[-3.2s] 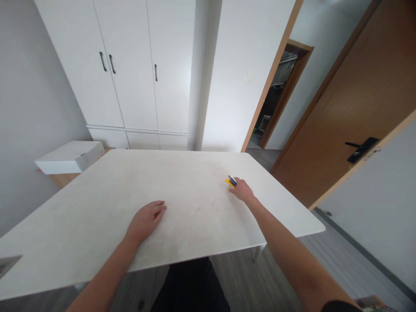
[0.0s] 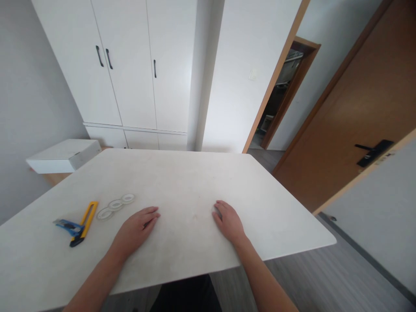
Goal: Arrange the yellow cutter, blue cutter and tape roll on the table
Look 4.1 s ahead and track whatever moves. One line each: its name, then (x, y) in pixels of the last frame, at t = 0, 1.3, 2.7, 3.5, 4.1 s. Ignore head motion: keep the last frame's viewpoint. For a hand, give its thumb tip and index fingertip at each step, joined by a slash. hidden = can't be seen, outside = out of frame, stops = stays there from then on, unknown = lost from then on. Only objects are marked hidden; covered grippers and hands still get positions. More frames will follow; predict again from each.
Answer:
right hand: (216, 212)/(213, 205) (216, 212)/(213, 205) (216, 212)/(214, 205) (213, 209)/(211, 204) (131, 205)/(123, 195)

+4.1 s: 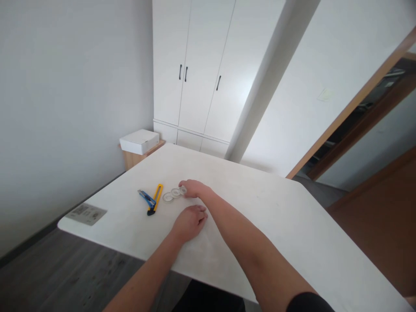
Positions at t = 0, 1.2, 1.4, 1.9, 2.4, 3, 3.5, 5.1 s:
bunch of white tape rolls: (176, 192) (165, 196) (165, 198) (163, 199) (182, 193) (236, 216) (238, 215) (284, 230)
left hand: (207, 216)/(210, 221) (203, 218)/(206, 216) (202, 217)/(207, 211) (202, 216)/(205, 211) (204, 217)/(207, 219) stops
right hand: (184, 197)/(179, 186) (167, 201)/(161, 193) (167, 203)/(161, 195) (167, 201)/(162, 197) (184, 198)/(181, 190) (238, 223)/(232, 212) (241, 228)/(236, 206) (287, 240)/(279, 227)

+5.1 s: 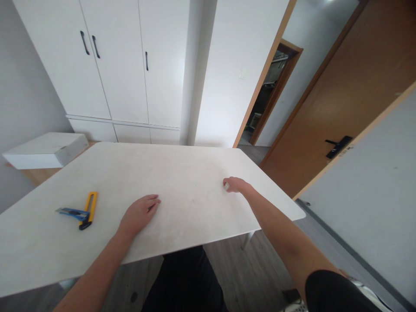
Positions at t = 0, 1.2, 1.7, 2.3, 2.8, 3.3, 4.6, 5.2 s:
yellow cutter: (90, 210) (88, 220) (106, 192) (233, 196) stops
blue cutter: (73, 213) (73, 213) (73, 213) (73, 213) (73, 213) (73, 213) (238, 205) (240, 205)
right hand: (230, 191)/(224, 185) (85, 207)/(86, 207) (109, 200)/(115, 196) (243, 197)/(236, 194) (238, 198)/(234, 191) (94, 215)/(100, 213) (245, 207)/(241, 202) (185, 200)/(185, 196)

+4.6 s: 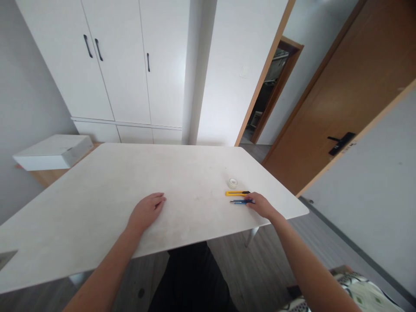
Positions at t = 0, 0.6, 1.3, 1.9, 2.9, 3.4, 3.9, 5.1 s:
yellow cutter: (237, 193) (237, 193) (237, 193) (237, 193) (237, 193) (237, 193) (233, 193) (243, 182)
blue cutter: (242, 202) (244, 202) (244, 202) (244, 202) (244, 202) (244, 202) (235, 202) (247, 188)
right hand: (248, 204)/(244, 199) (190, 198)/(190, 194) (190, 198)/(189, 192) (190, 198)/(189, 192) (190, 197)/(189, 192) (190, 198)/(189, 192) (236, 199)/(232, 197) (243, 189)/(243, 187)

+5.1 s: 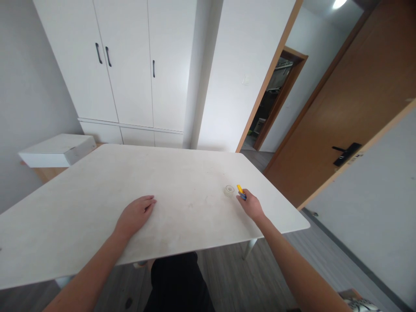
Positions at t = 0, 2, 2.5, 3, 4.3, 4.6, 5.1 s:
yellow cutter: (240, 190) (133, 192) (110, 202) (82, 215) stops
blue cutter: (243, 196) (119, 181) (101, 191) (80, 202) stops
bunch of white tape rolls: (229, 190) (112, 200) (117, 195) stops
right hand: (239, 197)/(239, 195) (112, 193)/(124, 191) unknown

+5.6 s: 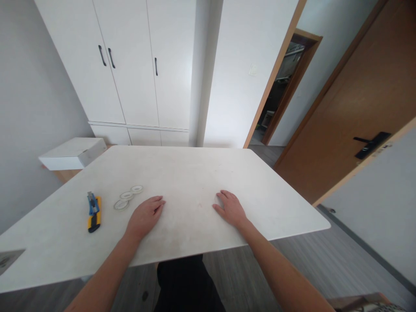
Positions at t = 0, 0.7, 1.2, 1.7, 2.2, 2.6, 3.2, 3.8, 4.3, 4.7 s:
bunch of white tape rolls: (127, 197) (127, 197) (127, 197) (127, 197) (127, 197) (127, 197) (122, 198) (118, 203) (117, 207) (118, 207)
right hand: (215, 205)/(217, 194) (215, 205)/(217, 195) (215, 205)/(217, 194) (215, 204)/(217, 194) (213, 195)/(212, 194) (150, 189)/(144, 181) (128, 200)/(119, 194) (123, 206)/(116, 199) (123, 210)/(112, 209) (124, 211)/(114, 206)

